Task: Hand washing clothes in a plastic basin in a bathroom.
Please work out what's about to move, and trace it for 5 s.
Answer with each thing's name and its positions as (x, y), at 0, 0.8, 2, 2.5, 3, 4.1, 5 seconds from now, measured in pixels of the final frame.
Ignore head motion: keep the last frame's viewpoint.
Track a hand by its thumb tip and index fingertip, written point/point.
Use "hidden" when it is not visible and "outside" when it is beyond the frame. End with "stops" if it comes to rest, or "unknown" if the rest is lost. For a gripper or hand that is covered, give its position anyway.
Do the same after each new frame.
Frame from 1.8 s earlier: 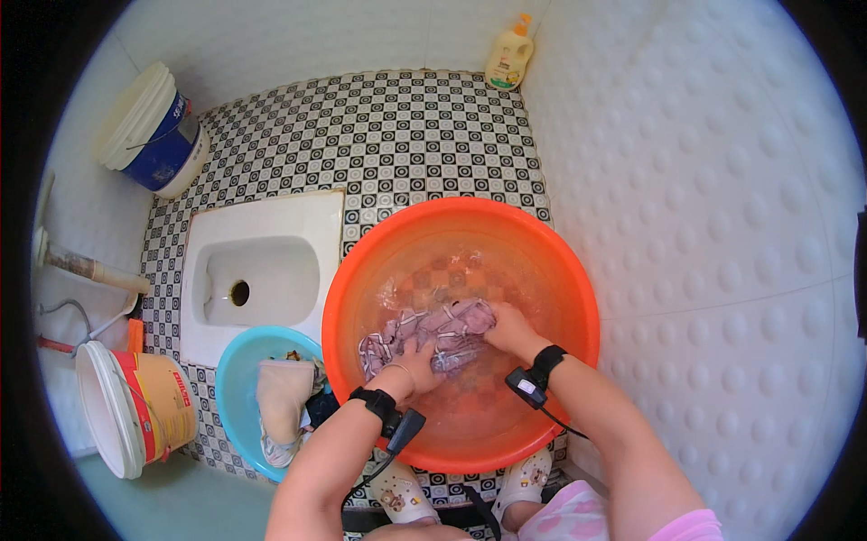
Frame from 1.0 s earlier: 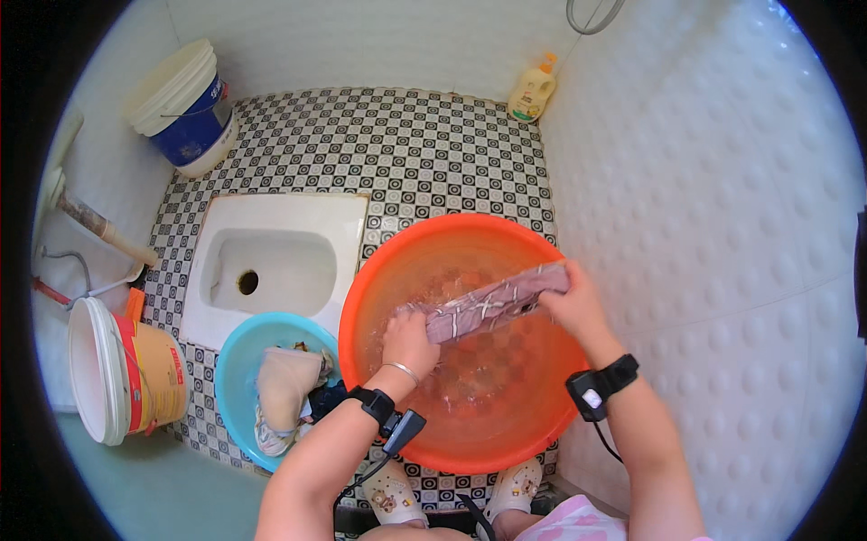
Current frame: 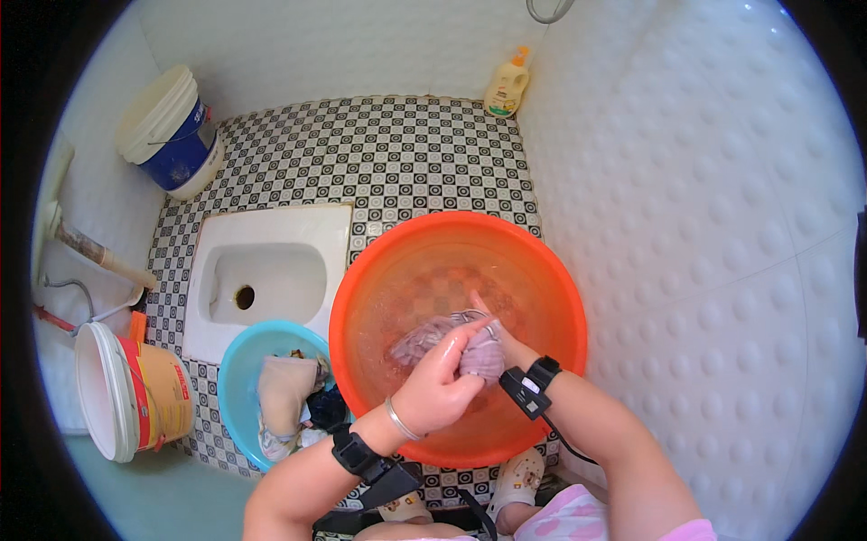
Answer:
large orange plastic basin: (458, 338) (458, 338) (458, 338) (458, 338) (448, 341) (378, 262) (169, 106)
mauve patterned garment: (458, 346) (433, 325) (440, 424) (311, 380) (254, 369) stops
left hand: (473, 369)/(486, 327) (397, 294)/(415, 286) (464, 387)/(467, 398) (264, 358)/(282, 360) (349, 365)/(315, 351) (164, 342)/(182, 330) (76, 217)/(86, 217)
right hand: (471, 294)/(434, 323) (466, 293)/(439, 297) (443, 419)/(446, 412) (356, 389)/(344, 337) (494, 294)/(505, 260) (551, 121)/(555, 140) (242, 8)/(247, 17)

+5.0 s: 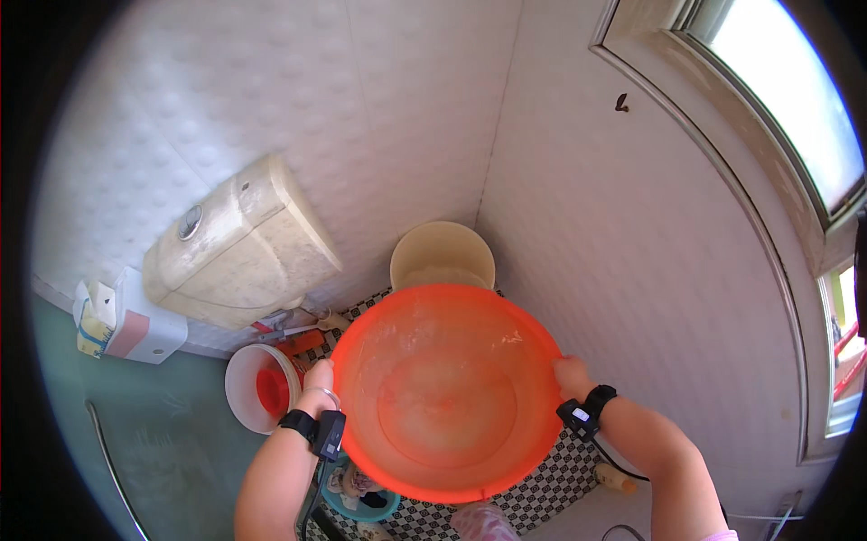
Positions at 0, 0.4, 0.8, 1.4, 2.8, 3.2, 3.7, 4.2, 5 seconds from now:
large orange plastic basin: (447, 392) (447, 387) (446, 375) (445, 339) (528, 492) (539, 487) (543, 477) stops
left hand: (330, 358)/(339, 360) (339, 331)/(352, 342) (329, 344)/(339, 346) (368, 280)/(371, 259) (481, 505)/(480, 493) (499, 528)/(496, 524) (518, 534)/(515, 530) outside outside/(399, 540)
right hand: (554, 357)/(551, 360) (564, 369)/(562, 367) (558, 355)/(555, 353) (549, 322)/(556, 326) (520, 534)/(519, 534) (514, 533)/(515, 533) outside outside outside

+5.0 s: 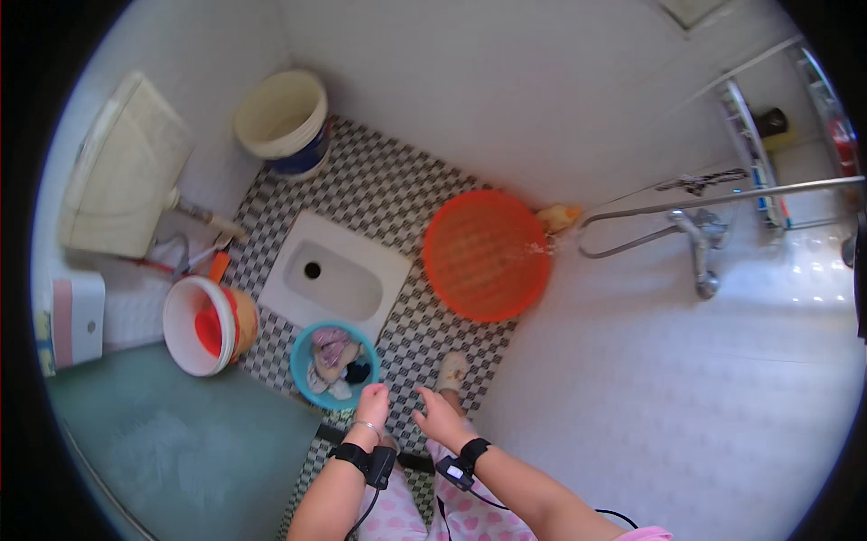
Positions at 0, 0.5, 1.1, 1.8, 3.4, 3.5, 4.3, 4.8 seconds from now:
light blue plastic basin: (335, 365) (335, 365) (332, 370) (480, 373) (477, 321) (473, 322) (464, 319) (493, 323)
mauve patterned garment: (331, 346) (331, 346) (331, 346) (485, 317) (529, 234) stops
beige and grey bra: (335, 365) (335, 365) (335, 365) (335, 365) (487, 295) (503, 285) (546, 204) (546, 204)
white printed garment: (317, 381) (317, 381) (317, 381) (317, 381) (317, 381) (317, 381) (317, 381) (456, 329)
left hand: (386, 383)/(387, 382) (331, 409)/(331, 409) (315, 419)/(308, 427) (417, 402)/(414, 391) (422, 369)/(415, 358) (419, 368)/(413, 358) (403, 374)/(400, 361) (438, 375)/(426, 358)
right hand: (418, 407)/(422, 385) (376, 381)/(386, 367) (382, 388)/(385, 380) (514, 313)/(523, 297) (534, 296)/(531, 281) (543, 290)/(540, 275) (479, 340)/(483, 308) (496, 325)/(491, 309)

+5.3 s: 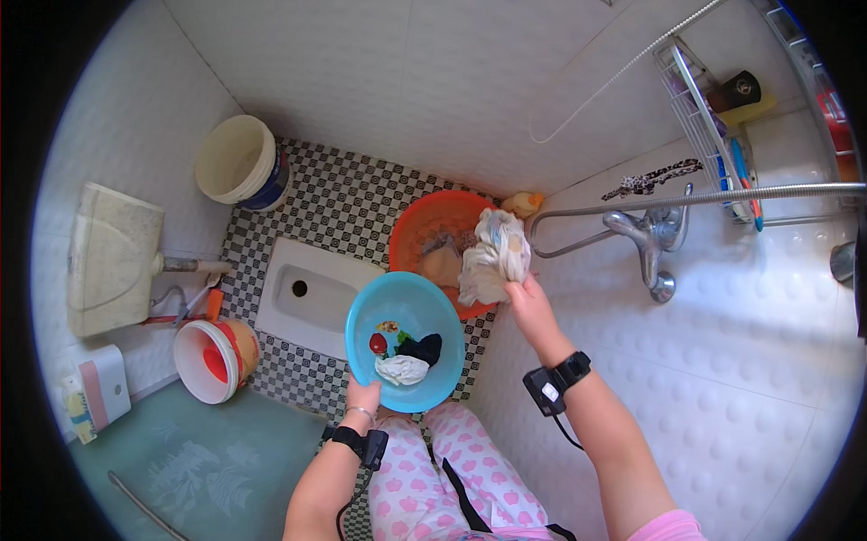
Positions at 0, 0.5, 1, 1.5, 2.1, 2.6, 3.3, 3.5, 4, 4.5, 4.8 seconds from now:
light blue plastic basin: (405, 342) (436, 337) (457, 349) (410, 361) (397, 352) (479, 291) (517, 270) (514, 266) (516, 277) (449, 278) (431, 303)
white printed garment: (493, 257) (438, 236) stops
small white cloth: (401, 369) (401, 369) (446, 360) (498, 283) (445, 268) stops
small black cloth: (421, 349) (460, 340) (471, 339) (495, 318) (461, 288) stops
left hand: (377, 378)/(365, 364) (402, 388)/(398, 375) (408, 391)/(408, 378) (380, 391)/(354, 369) (366, 387)/(356, 375) (440, 335)/(441, 331) (495, 325)/(490, 320) (489, 323)/(476, 308) (491, 324)/(481, 315) (400, 355)/(404, 347) (400, 373)/(405, 362)
right hand: (504, 278)/(498, 256) (459, 366)/(462, 334) (471, 358)/(468, 345) (504, 292)/(509, 287) (519, 290)/(524, 300) (545, 311)/(565, 297) (562, 329)/(564, 324) (551, 333)/(555, 330) (557, 338)/(557, 335) (501, 341)/(496, 339) (496, 342)/(492, 345)

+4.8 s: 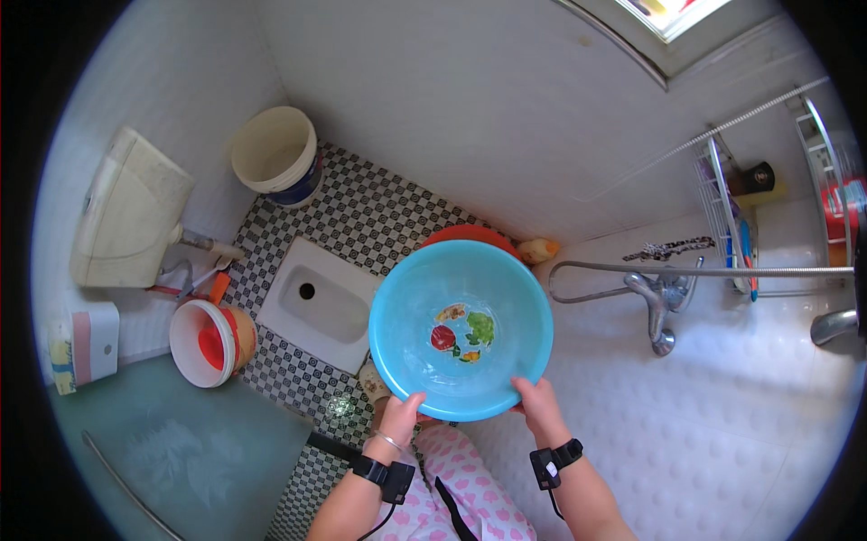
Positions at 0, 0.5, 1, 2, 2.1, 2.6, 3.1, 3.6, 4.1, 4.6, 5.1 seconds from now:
light blue plastic basin: (461, 330) (374, 307) (302, 288) (371, 313) (368, 299) (288, 302) (315, 308) (387, 331) (467, 328) (475, 339) (473, 330)
left hand: (421, 391)/(426, 381) (343, 389)/(345, 372) (286, 373)/(286, 357) (321, 395)/(317, 391) (322, 395)/(321, 392) (334, 389)/(335, 385) (353, 382)/(353, 380) (372, 391)/(380, 391) (425, 376)/(428, 375) (437, 382)/(440, 383) (435, 376)/(439, 378)
right hand: (516, 374)/(510, 377) (435, 362)/(431, 358) (369, 330)/(369, 327) (401, 348)/(410, 333) (402, 339)/(422, 307) (365, 329)/(353, 283) (387, 351)/(388, 302) (435, 368)/(439, 356) (688, 295)/(695, 273) (690, 269)/(688, 253) (689, 274)/(687, 256)

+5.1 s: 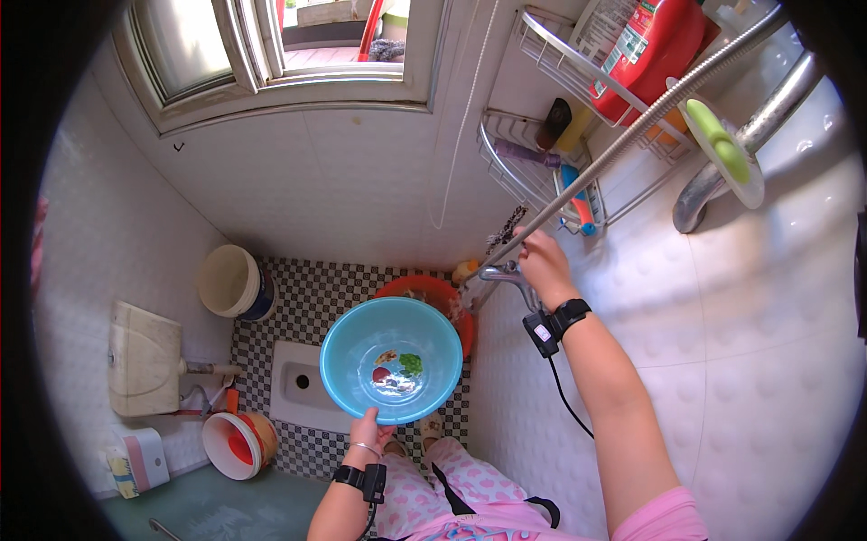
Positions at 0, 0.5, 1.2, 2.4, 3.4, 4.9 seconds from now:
light blue plastic basin: (392, 361) (382, 369) (377, 380) (398, 366) (358, 384) (361, 387)
metal shower hose: (576, 187) (576, 187) (541, 222) (575, 196) (559, 194) (548, 283)
left hand: (375, 403)/(382, 404) (372, 411)/(378, 412) (367, 422)/(374, 422) (383, 405)/(390, 406) (356, 417)/(360, 419) (357, 421)/(362, 422)
right hand: (528, 244)/(519, 230) (504, 296)/(507, 282) (490, 227)/(489, 219) (535, 253)/(543, 237) (504, 275)/(504, 271) (460, 337)/(459, 341)

